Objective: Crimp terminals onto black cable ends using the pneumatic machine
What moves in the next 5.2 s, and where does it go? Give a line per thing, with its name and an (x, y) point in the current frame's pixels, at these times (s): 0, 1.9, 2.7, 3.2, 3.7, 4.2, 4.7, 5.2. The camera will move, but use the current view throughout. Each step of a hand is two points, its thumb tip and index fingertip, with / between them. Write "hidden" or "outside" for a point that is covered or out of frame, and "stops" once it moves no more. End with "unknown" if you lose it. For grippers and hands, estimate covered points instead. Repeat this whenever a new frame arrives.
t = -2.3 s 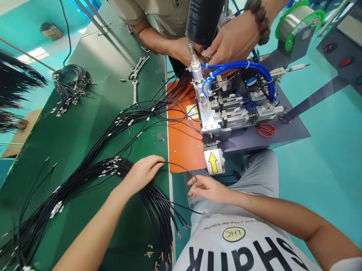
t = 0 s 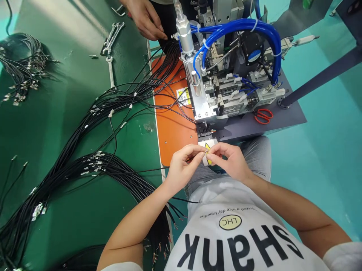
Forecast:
black cable with stripped ends: (150, 170) hidden hidden hidden (134, 114) (143, 110) stops

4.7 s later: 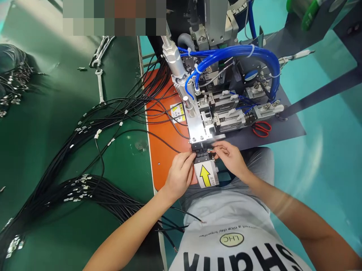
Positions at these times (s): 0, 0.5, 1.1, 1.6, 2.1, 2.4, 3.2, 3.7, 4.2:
left hand: (191, 166)/(197, 154) (191, 167)/(197, 154) (188, 169)/(194, 159) (188, 173)/(193, 163) (186, 171)/(191, 160) (179, 158)/(183, 147) (166, 255)/(167, 250) (117, 235)/(130, 226) (130, 225)/(130, 226)
right hand: (215, 150)/(212, 148) (210, 149)/(212, 152) (218, 148)/(217, 153) (241, 165)/(240, 166) (244, 162)/(241, 163) (243, 163)/(241, 163) (201, 238)/(189, 228) (155, 234)/(160, 235) (161, 242)/(166, 244)

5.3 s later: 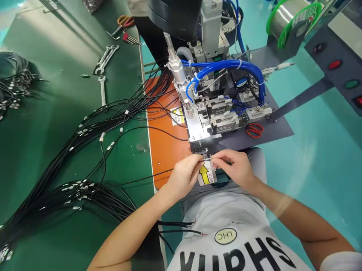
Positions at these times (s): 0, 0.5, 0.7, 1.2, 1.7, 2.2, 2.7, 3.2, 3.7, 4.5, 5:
black cable with stripped ends: (141, 179) (148, 177) (150, 176) (153, 175) (154, 178) (154, 181) (152, 180) (153, 182) (154, 183) stops
left hand: (203, 165)/(204, 163) (208, 160)/(209, 156) (208, 160)/(209, 155) (208, 161)/(208, 154) (210, 159)/(211, 158) (210, 157)/(207, 159) (207, 156)/(207, 158) (207, 159)/(206, 160) stops
right hand: (212, 161)/(211, 159) (217, 154)/(216, 156) (216, 153)/(215, 156) (214, 160)/(213, 159) (210, 162)/(211, 162) (208, 161)/(210, 163) (208, 161)/(210, 163) (208, 163)/(209, 164) (211, 159)/(212, 161) stops

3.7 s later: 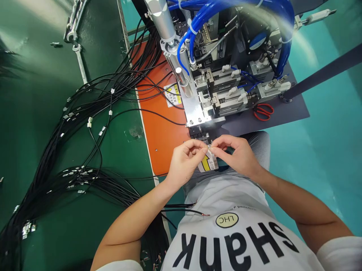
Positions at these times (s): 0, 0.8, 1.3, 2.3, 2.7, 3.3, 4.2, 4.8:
black cable with stripped ends: (144, 178) (143, 180) (144, 180) (148, 161) (149, 158) stops
left hand: (209, 149)/(207, 150) (206, 148)/(205, 152) (208, 149)/(206, 151) (191, 142)/(201, 136) (193, 141)/(201, 136) stops
right hand: (212, 149)/(212, 151) (213, 150)/(208, 148) (210, 148)/(209, 150) (208, 132)/(210, 134) stops

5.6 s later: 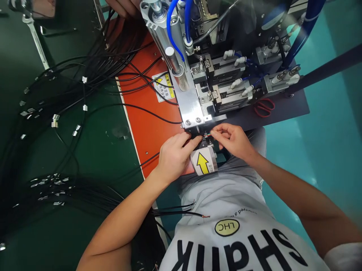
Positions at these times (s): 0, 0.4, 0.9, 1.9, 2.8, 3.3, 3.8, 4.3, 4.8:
black cable with stripped ends: (135, 169) (134, 169) (134, 169) (133, 166) (110, 142) (118, 132) stops
black cable with stripped ends: hidden hidden hidden hidden hidden hidden (18, 220) (85, 193) (89, 192)
left hand: (192, 145)/(199, 137) (192, 145)/(200, 138) (192, 146)/(200, 139) (177, 163)/(175, 144) (170, 142)/(169, 123) (113, 210)/(118, 213) (106, 192)/(113, 189) (160, 161)/(155, 167) (205, 169)/(207, 163)
right hand: (210, 134)/(211, 135) (208, 133)/(208, 134) (209, 133)/(209, 134) (207, 133)/(210, 137) (233, 139)/(228, 138) unknown

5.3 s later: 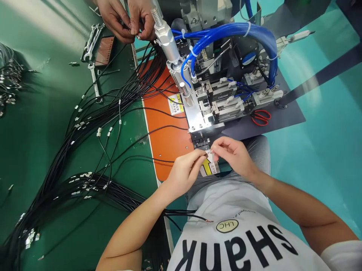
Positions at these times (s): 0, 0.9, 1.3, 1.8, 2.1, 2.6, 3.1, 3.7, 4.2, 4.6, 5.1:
black cable with stripped ends: (133, 157) (136, 159) (134, 159) (133, 162) (133, 161) (133, 161) (133, 161) (137, 155) (144, 147) stops
left hand: (204, 160)/(208, 160) (203, 155)/(206, 152) (206, 152)/(205, 151) (204, 150)/(203, 152) (206, 152)/(204, 155) (207, 154)/(205, 157) (207, 153)/(206, 157) (202, 154)/(205, 150) (195, 147)/(203, 140) stops
right hand: (213, 149)/(213, 153) (211, 150)/(211, 151) (207, 153)/(209, 155) (207, 153)/(208, 156) (209, 153)/(210, 154) (211, 152)/(209, 151) (210, 154)/(208, 154) (212, 145)/(214, 147) (208, 137)/(210, 140) stops

